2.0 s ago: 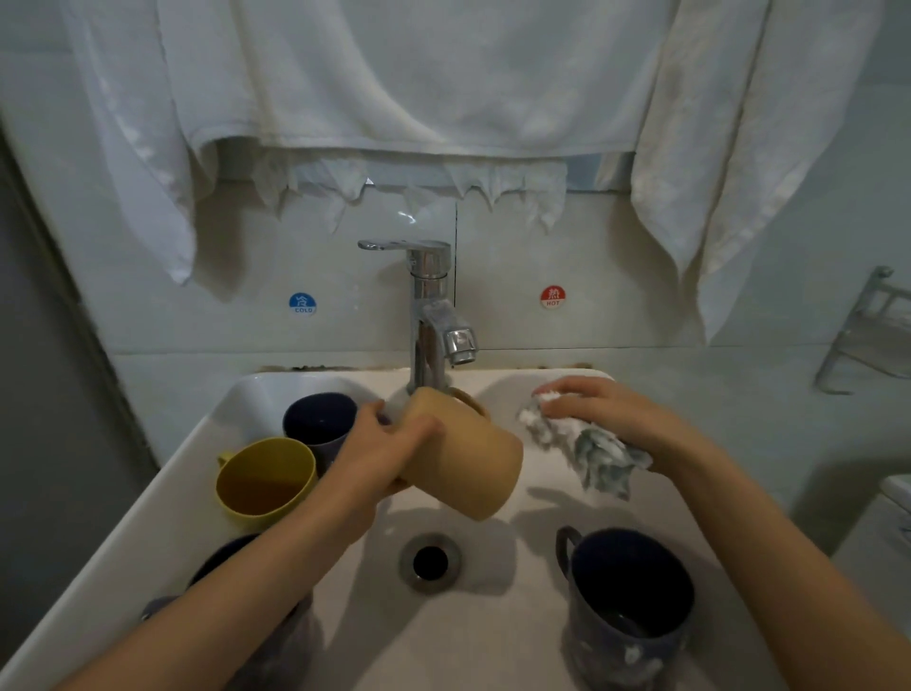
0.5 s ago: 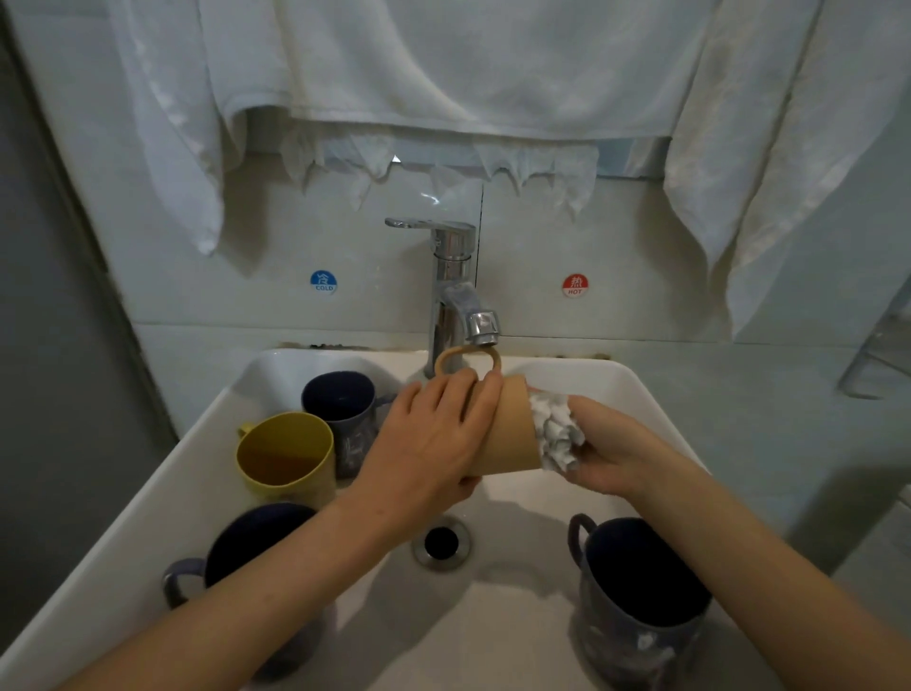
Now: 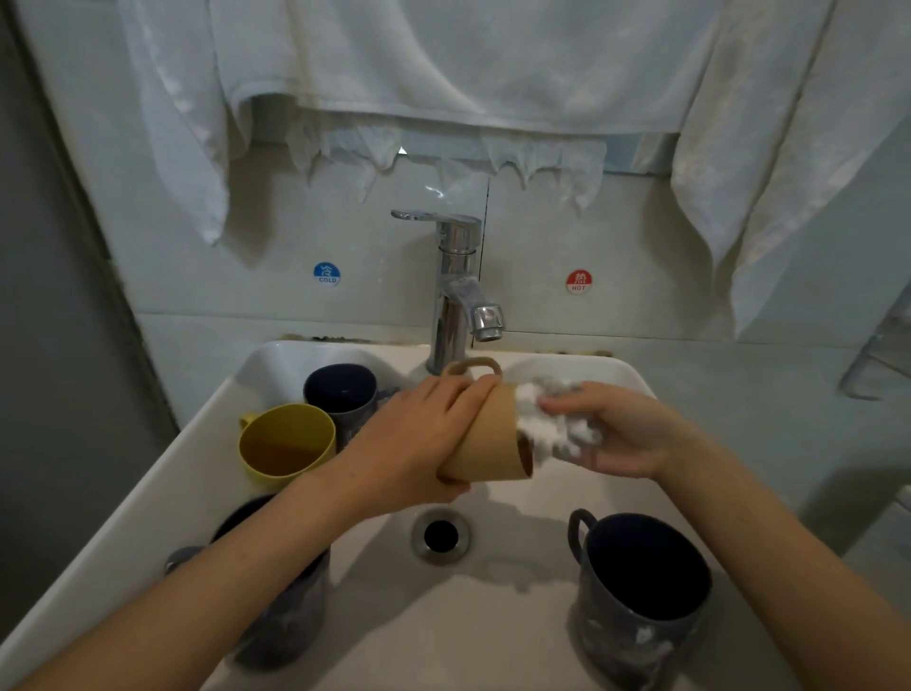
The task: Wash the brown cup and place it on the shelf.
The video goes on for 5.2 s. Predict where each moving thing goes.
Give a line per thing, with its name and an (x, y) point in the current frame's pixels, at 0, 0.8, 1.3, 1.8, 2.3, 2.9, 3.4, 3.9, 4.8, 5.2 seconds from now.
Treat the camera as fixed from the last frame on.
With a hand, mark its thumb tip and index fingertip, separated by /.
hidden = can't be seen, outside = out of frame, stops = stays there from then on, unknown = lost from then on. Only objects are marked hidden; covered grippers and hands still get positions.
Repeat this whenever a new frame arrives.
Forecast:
brown cup: (484, 432) (499, 434) (474, 451) (479, 445) (497, 440) (475, 435) (476, 437) (495, 413) (489, 438) (500, 423)
gray and white striped cloth: (552, 423) (545, 400) (537, 426) (538, 419) (548, 406) (525, 401) (545, 397) (572, 388) (565, 410) (572, 423)
left hand: (472, 496)/(500, 376) (500, 476)/(489, 346) (482, 506)/(490, 389) (495, 497)/(487, 383) (508, 493)/(512, 371) (504, 452)/(487, 361) (504, 455)/(494, 368) (503, 462)/(486, 345) (487, 411)/(479, 394) (498, 468)/(483, 370)
right hand: (525, 413)/(503, 407) (501, 406)/(494, 395) (501, 481)/(498, 448) (505, 481)/(503, 452) (503, 403)/(485, 395) (474, 444)/(484, 391) (512, 430)/(496, 394) (530, 382)/(517, 378) (505, 469)/(496, 403) (504, 409)/(490, 399)

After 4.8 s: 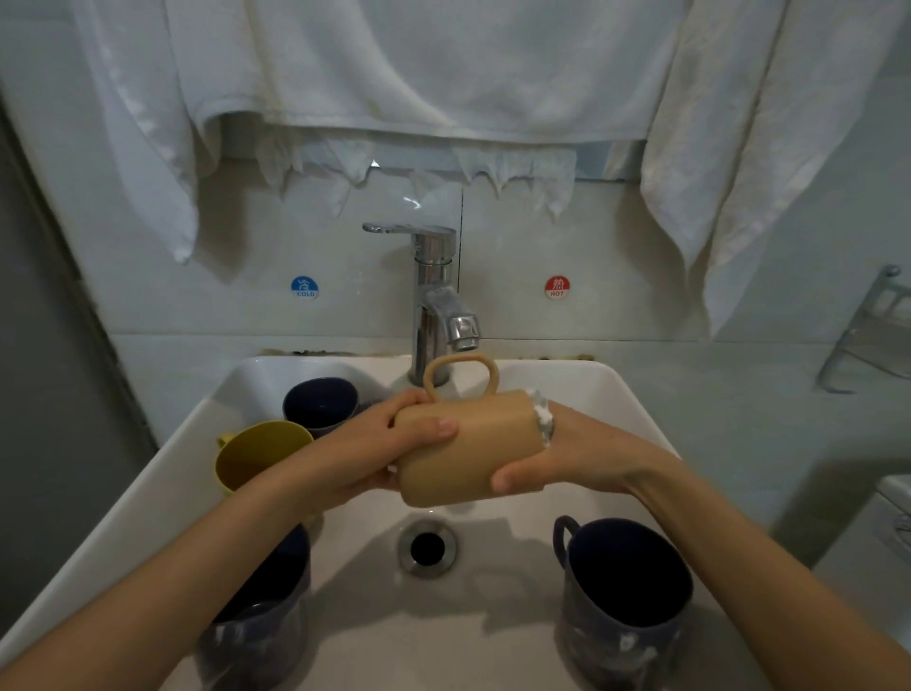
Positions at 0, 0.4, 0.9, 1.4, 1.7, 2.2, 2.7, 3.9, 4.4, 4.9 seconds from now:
brown cup: (468, 449) (479, 433) (474, 433) (461, 446) (458, 491) (443, 492) (455, 466) (527, 474) (522, 475) (519, 461)
gray and white striped cloth: (542, 417) (551, 430) (545, 425) (534, 425) (509, 457) (497, 443) (536, 373) (602, 376) (657, 436) (623, 449)
left hand: (463, 422)/(459, 404) (477, 479)/(460, 380) (471, 455)/(450, 381) (446, 414)/(452, 413) (464, 430)/(444, 397) (414, 405)/(430, 423) (401, 406)/(414, 415) (497, 432)/(509, 425) (470, 439)/(479, 453) (462, 432)/(470, 447)
right hand: (484, 480)/(474, 413) (481, 419)/(471, 408) (491, 418)/(479, 395) (476, 480)/(475, 426) (479, 524)/(468, 482) (478, 509)/(458, 460) (542, 370)/(532, 352) (616, 307)/(624, 323) (656, 399)/(652, 404) (621, 401)/(634, 396)

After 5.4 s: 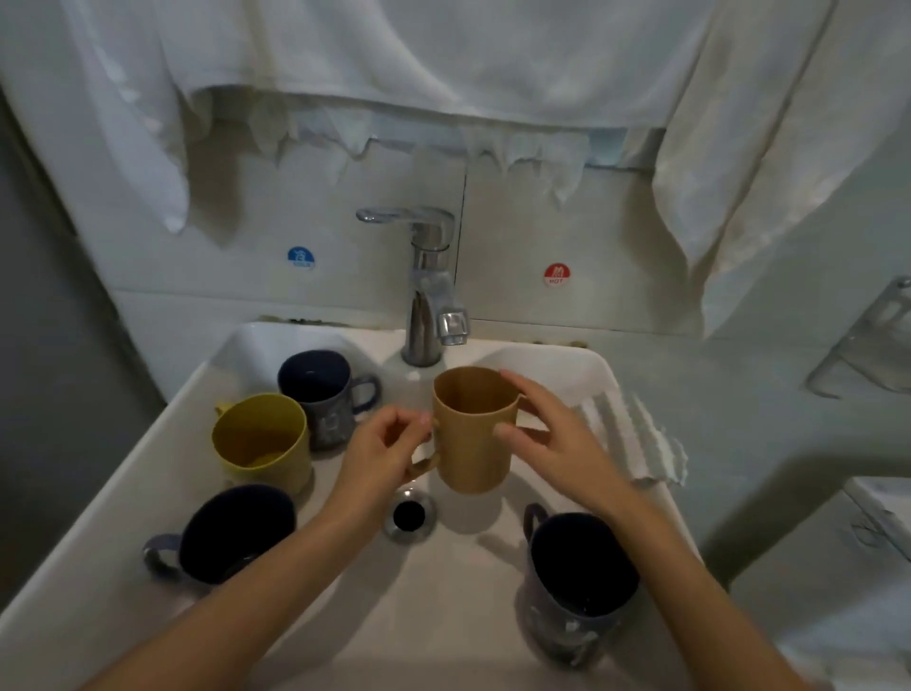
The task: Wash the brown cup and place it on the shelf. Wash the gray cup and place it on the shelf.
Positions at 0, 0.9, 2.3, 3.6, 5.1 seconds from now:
brown cup: (474, 427) (793, 401) outside outside outside
left hand: (427, 411)/(432, 426) outside/(767, 333) outside outside (704, 673)/(734, 620)
right hand: (487, 422)/(493, 367) (817, 397)/(851, 304) outside outside (849, 589)/(823, 544)

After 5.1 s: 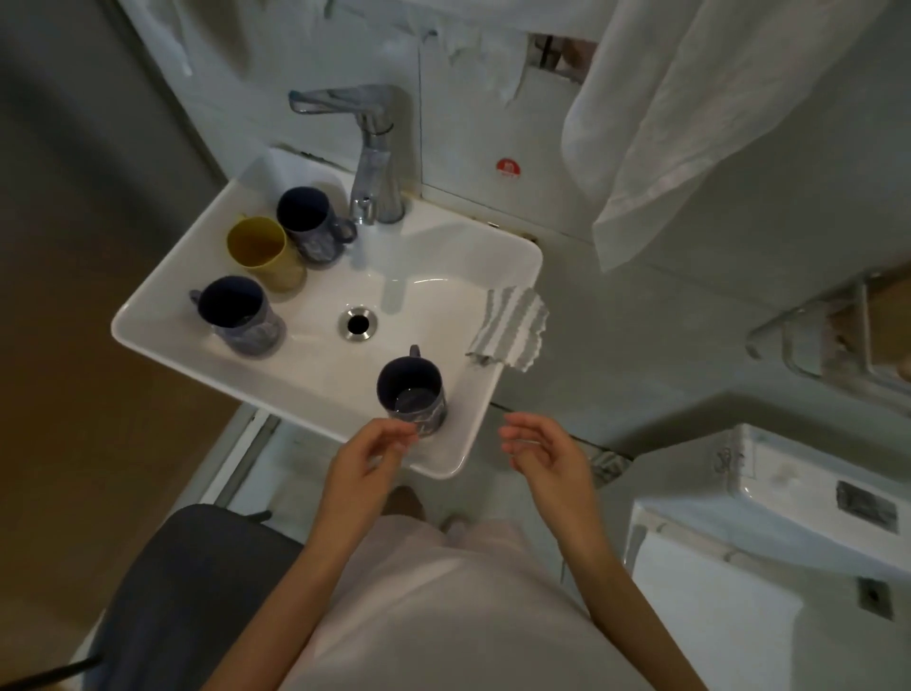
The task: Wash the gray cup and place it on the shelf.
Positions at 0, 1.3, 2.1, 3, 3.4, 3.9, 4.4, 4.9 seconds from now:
gray cup with white smears: (413, 395) (418, 387) (369, 332) (384, 311) stops
left hand: (397, 446)/(416, 432) (341, 344)/(365, 317) (352, 296)/(366, 302) (362, 279)/(372, 294) (356, 273)/(375, 283) (356, 269)/(365, 285) stops
right hand: (513, 452)/(500, 424) (384, 376)/(397, 369) (392, 308)/(357, 299) (383, 196)/(366, 201) (317, 130)/(312, 100) (318, 120)/(317, 95) (322, 113)/(320, 89) (325, 108)/(322, 82)

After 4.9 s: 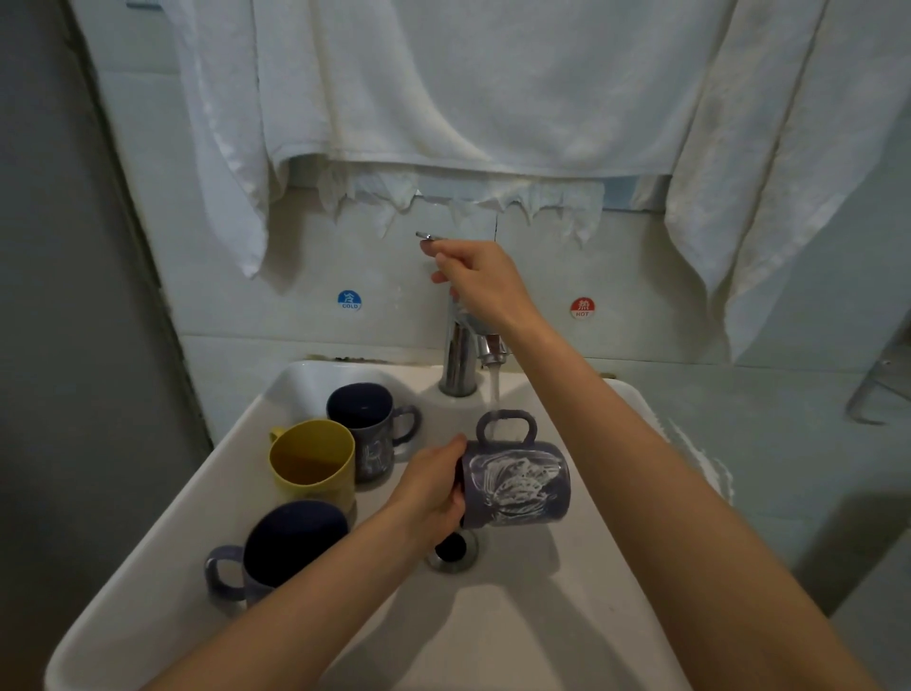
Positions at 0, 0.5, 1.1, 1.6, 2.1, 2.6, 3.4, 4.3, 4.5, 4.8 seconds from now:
gray cup with white smears: (514, 482) (507, 483) (505, 464) (499, 459) (494, 465) (499, 461) (500, 456) (489, 459) stops
left hand: (466, 440)/(488, 450) (459, 441)/(482, 448) (506, 476)/(495, 433) (500, 464)/(494, 433) (500, 475)/(487, 434) (495, 470)/(489, 435) (497, 476)/(488, 429) (489, 487)/(485, 432) (484, 487)/(480, 433) (483, 481)/(479, 431)
right hand: (439, 254)/(424, 241) (511, 409)/(498, 409) (531, 424)/(520, 402) (495, 497)/(464, 435) (519, 482)/(498, 425) (490, 494)/(461, 439) (546, 457)/(515, 430) (511, 426)/(492, 417) (511, 429)/(504, 431) (512, 426)/(499, 423)

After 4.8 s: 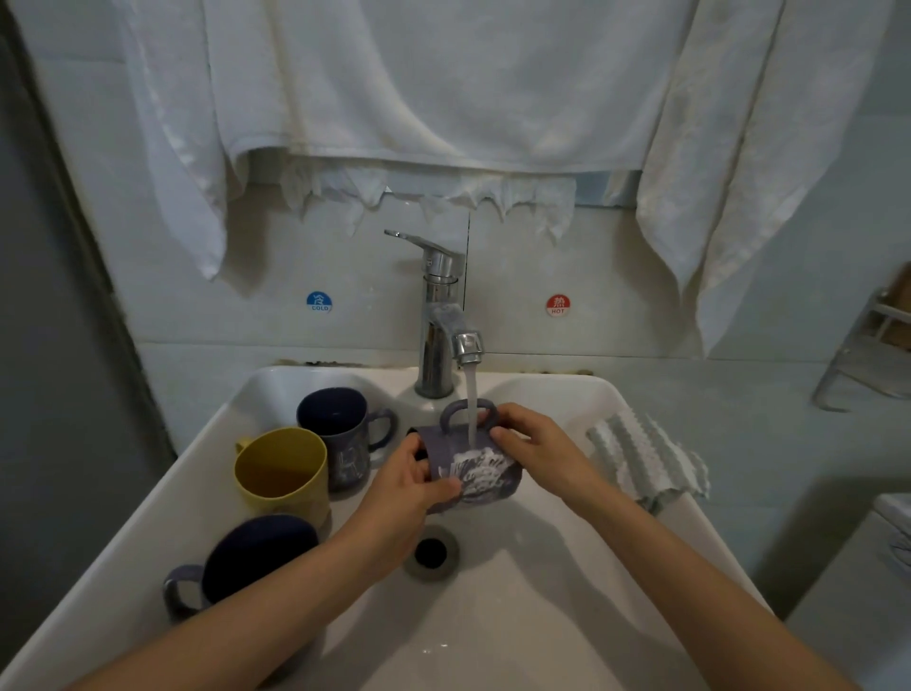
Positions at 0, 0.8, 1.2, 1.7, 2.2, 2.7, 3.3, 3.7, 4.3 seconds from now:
gray cup with white smears: (470, 462) (475, 467) (466, 435) (459, 448) (463, 456) (460, 456) (472, 454) (476, 466) (472, 467)
left hand: (461, 484)/(456, 432) (481, 492)/(474, 440) (471, 460)/(467, 415) (464, 470)/(471, 426) (472, 475)/(483, 431) (466, 473)/(484, 437) (464, 473)/(482, 446) (473, 476)/(490, 445) (475, 488)/(487, 452)
right hand: (489, 426)/(476, 423) (490, 420)/(473, 422) (511, 431)/(490, 393) (485, 460)/(469, 405) (486, 483)/(456, 418) (476, 480)/(451, 422) (480, 501)/(433, 445) (477, 487)/(432, 441) (486, 487)/(441, 438)

